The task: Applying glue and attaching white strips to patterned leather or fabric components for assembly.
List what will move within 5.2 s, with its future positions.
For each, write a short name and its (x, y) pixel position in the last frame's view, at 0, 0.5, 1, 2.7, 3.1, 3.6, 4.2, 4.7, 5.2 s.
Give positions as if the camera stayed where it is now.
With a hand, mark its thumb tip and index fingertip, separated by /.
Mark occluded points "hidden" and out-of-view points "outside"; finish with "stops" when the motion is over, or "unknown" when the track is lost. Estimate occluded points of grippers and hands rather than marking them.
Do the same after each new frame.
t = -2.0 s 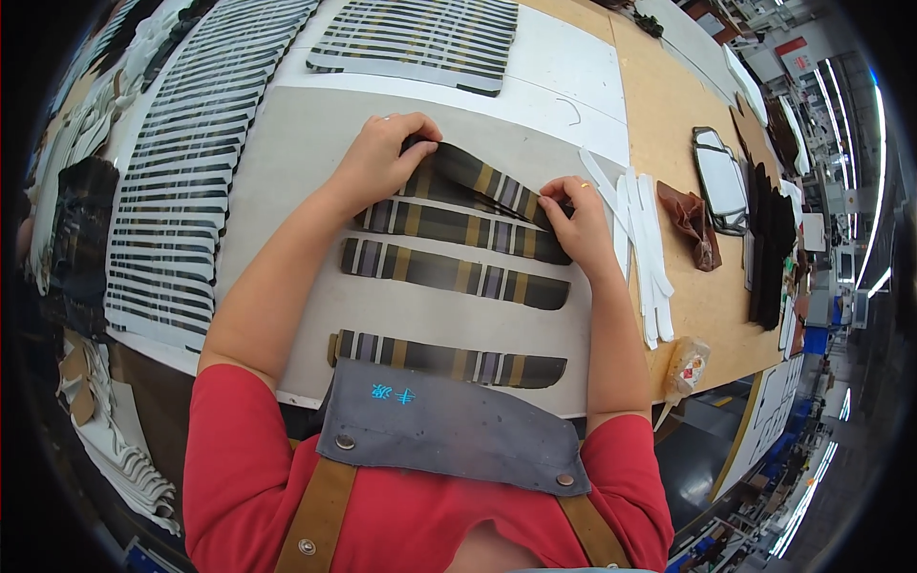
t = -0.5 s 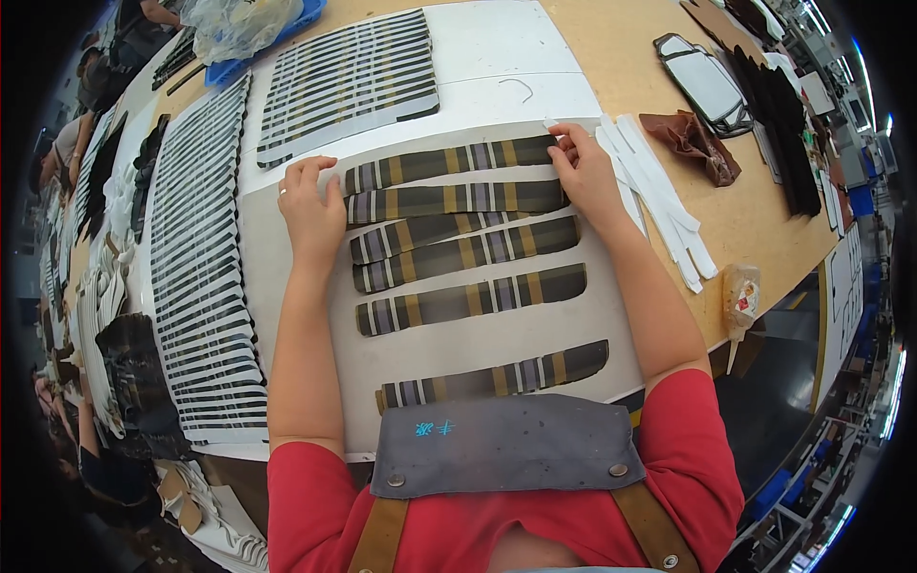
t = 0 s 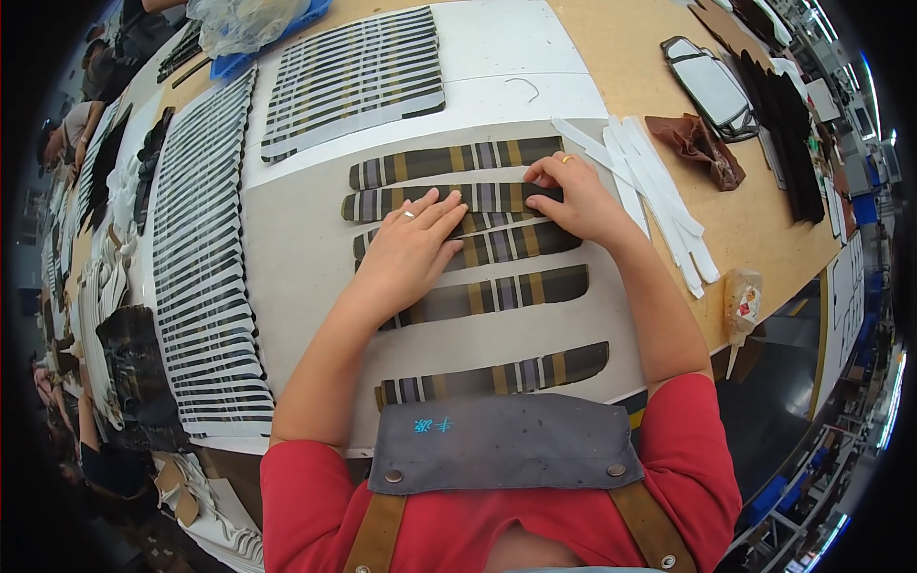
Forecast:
plaid fabric strip: (470, 223) (442, 232) (477, 224) stops
pile of white strips: (655, 193) (655, 193) (655, 193) (655, 193) (655, 193) (655, 193) (655, 193) (666, 198) (675, 199)
left hand: (454, 242)/(460, 208) (493, 281)/(498, 239) (449, 231)/(450, 202) (480, 350)/(483, 306) (451, 292)/(437, 244) (404, 225)/(396, 195) (370, 194)/(369, 165) (369, 199)/(368, 170) unknown
right hand: (536, 201)/(535, 185) (546, 173)/(545, 168) (539, 179)/(538, 173) (565, 286)/(568, 253) (561, 290)/(569, 242) (577, 251)/(582, 208) (731, 251)/(758, 235) (632, 185)/(623, 158) (653, 191)/(642, 155)

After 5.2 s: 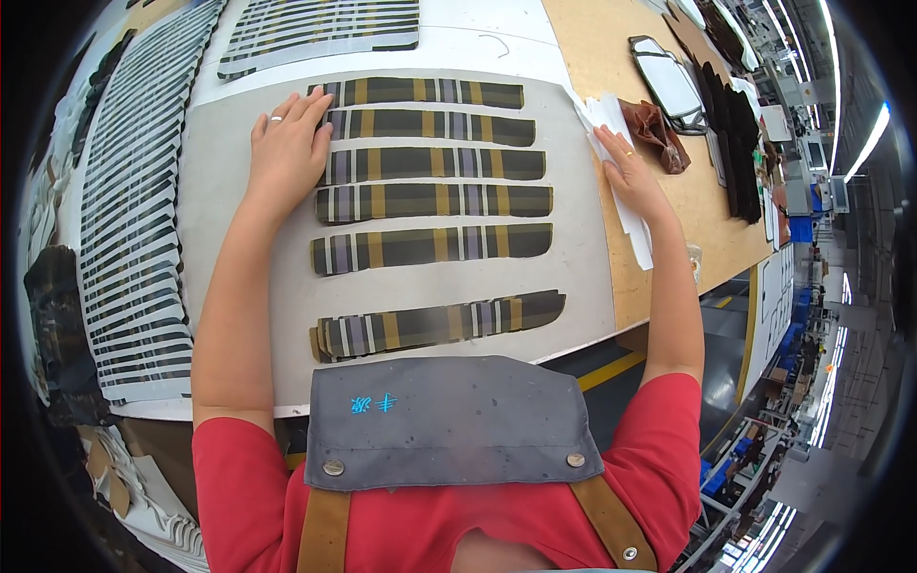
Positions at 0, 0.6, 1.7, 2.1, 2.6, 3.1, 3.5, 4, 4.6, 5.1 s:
translucent glue squeeze bottle: (695, 265) (695, 265) (575, 39) (492, 23) (404, 16) (389, 22) (415, 26) (489, 38) (511, 28) (353, 20)
pile of white strips: (623, 172) (619, 164) (582, 139) stops
right hand: (602, 163)/(595, 129) (611, 196)/(629, 160) (610, 40)/(590, 39) (530, 17)/(525, 20) (412, 25)/(434, 4) (384, 44)/(409, 9) (412, 57)/(436, 12) (481, 64)/(515, 24) (514, 40)/(540, 18) (343, 47)/(357, 23)

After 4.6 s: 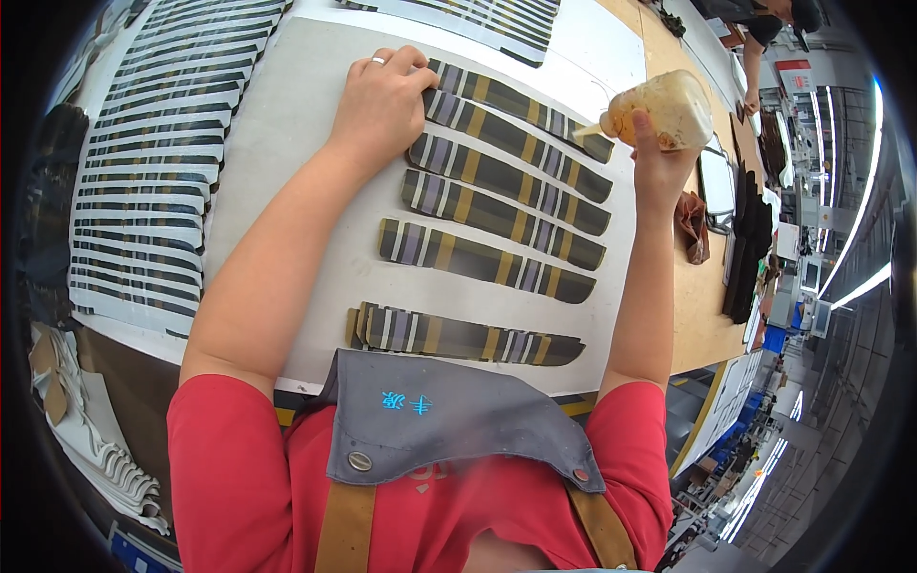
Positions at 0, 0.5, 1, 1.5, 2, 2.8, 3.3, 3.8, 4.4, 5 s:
translucent glue squeeze bottle: (658, 112) (514, 18) (561, 49) (649, 118) (725, 187) (529, 55) (540, 70) (641, 144) (716, 211) (578, 111)
left hand: (408, 87)/(427, 84) (415, 87)/(434, 86) (414, 87)/(432, 84) (412, 86)/(425, 85) (401, 83)/(418, 83) (425, 136)/(436, 122) (426, 135)/(436, 121) (420, 132)/(432, 117) stops
right hand: (635, 109)/(660, 97) (493, 39)/(510, 21) (525, 73)/(577, 38) (609, 120)/(657, 102) (698, 168)/(724, 170) (477, 67)/(498, 36) (495, 83)/(519, 53) (592, 140)/(638, 115) (687, 187)/(715, 180) (528, 116)/(568, 75)

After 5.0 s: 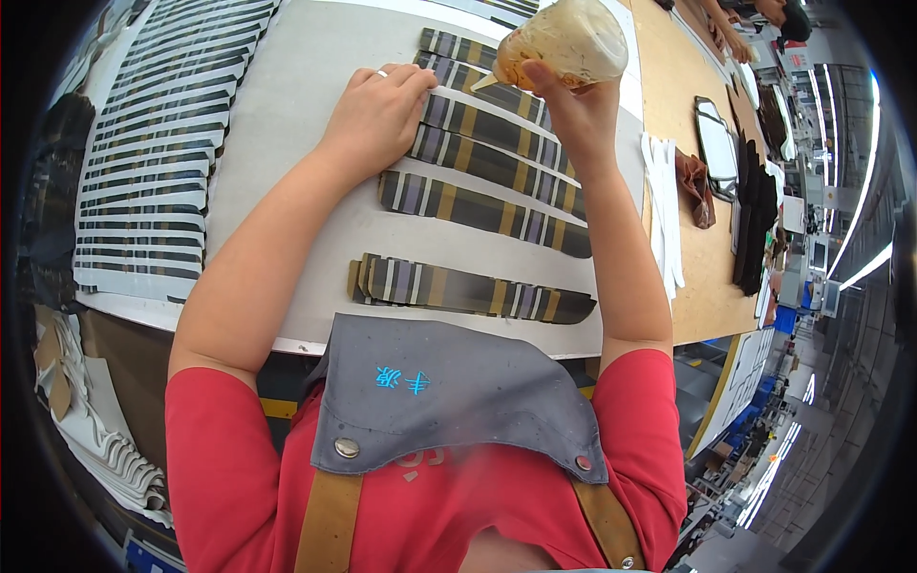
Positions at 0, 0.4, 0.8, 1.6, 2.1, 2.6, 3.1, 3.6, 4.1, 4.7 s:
translucent glue squeeze bottle: (562, 47) (579, 60) (631, 106) (640, 54) (503, 40) (592, 91) (660, 154) (714, 167) (557, 80) (615, 126)
left hand: (419, 92)/(430, 82) (418, 92)/(428, 83) (414, 90)/(425, 83) (414, 155)/(428, 134) (425, 156)/(437, 129) (422, 153)/(430, 130) (408, 149)/(425, 125) stops
right hand: (519, 69)/(555, 34) (534, 85)/(575, 49) (592, 119)/(634, 93) (665, 67)/(639, 41) (466, 70)/(484, 41) (546, 118)/(586, 78) (627, 162)/(662, 140) (716, 167)/(712, 151) (504, 118)/(550, 65) (571, 148)/(609, 110)

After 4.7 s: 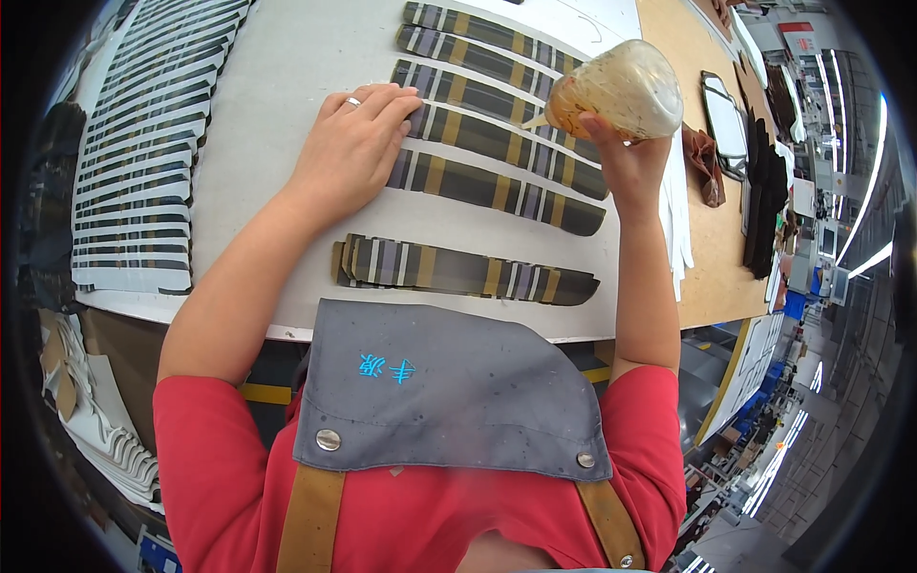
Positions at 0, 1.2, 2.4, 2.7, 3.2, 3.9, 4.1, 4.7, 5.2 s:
translucent glue squeeze bottle: (615, 95) (637, 64) (583, 92) (630, 131) (694, 191) (568, 95) (548, 89) (631, 149) (726, 170)
left hand: (397, 125)/(414, 102) (397, 190)/(413, 160) (397, 164)/(408, 142) (386, 158)/(399, 143) (379, 155)/(392, 142) (381, 155)/(399, 144) (384, 156)/(401, 145) (380, 151)/(397, 141) (379, 147)/(394, 135)
right hand: (568, 118)/(609, 78) (671, 75)/(622, 52) (517, 129)/(588, 67) (578, 152)/(638, 110) (662, 192)/(702, 173) (513, 137)/(544, 80) (482, 144)/(531, 76) (576, 178)/(621, 126) (737, 178)/(730, 153)

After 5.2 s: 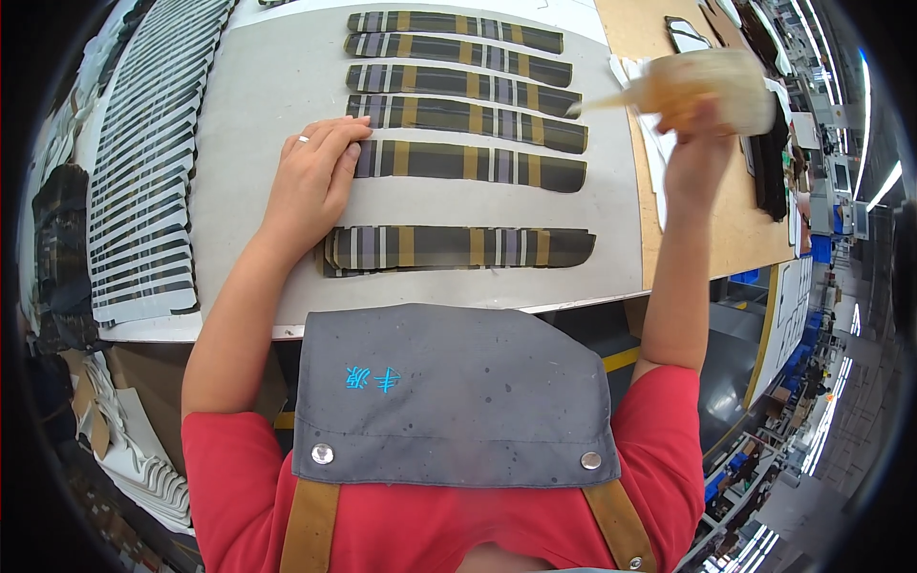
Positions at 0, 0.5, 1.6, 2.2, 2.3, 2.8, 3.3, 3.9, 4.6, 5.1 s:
translucent glue squeeze bottle: (699, 92) (523, 38) (493, 103) (674, 155) (696, 158) (439, 112) (451, 115) (614, 148) (718, 257) (737, 247)
left hand: (348, 147)/(361, 135) (347, 206)/(360, 187) (342, 199)/(356, 183) (335, 198)/(349, 186) (335, 198)/(349, 186) (337, 200)/(353, 187) (339, 200)/(355, 188) (333, 198)/(349, 186) (275, 135)/(308, 111) (540, 171)/(565, 163)
right hand: (711, 95)/(700, 75) (602, 32)/(561, 26) (489, 146)/(540, 64) (636, 163)/(675, 128) (666, 160)/(700, 134) (458, 168)/(495, 76) (460, 184)/(516, 75) (574, 187)/(613, 124) (725, 246)/(727, 251) (631, 117)/(640, 119)

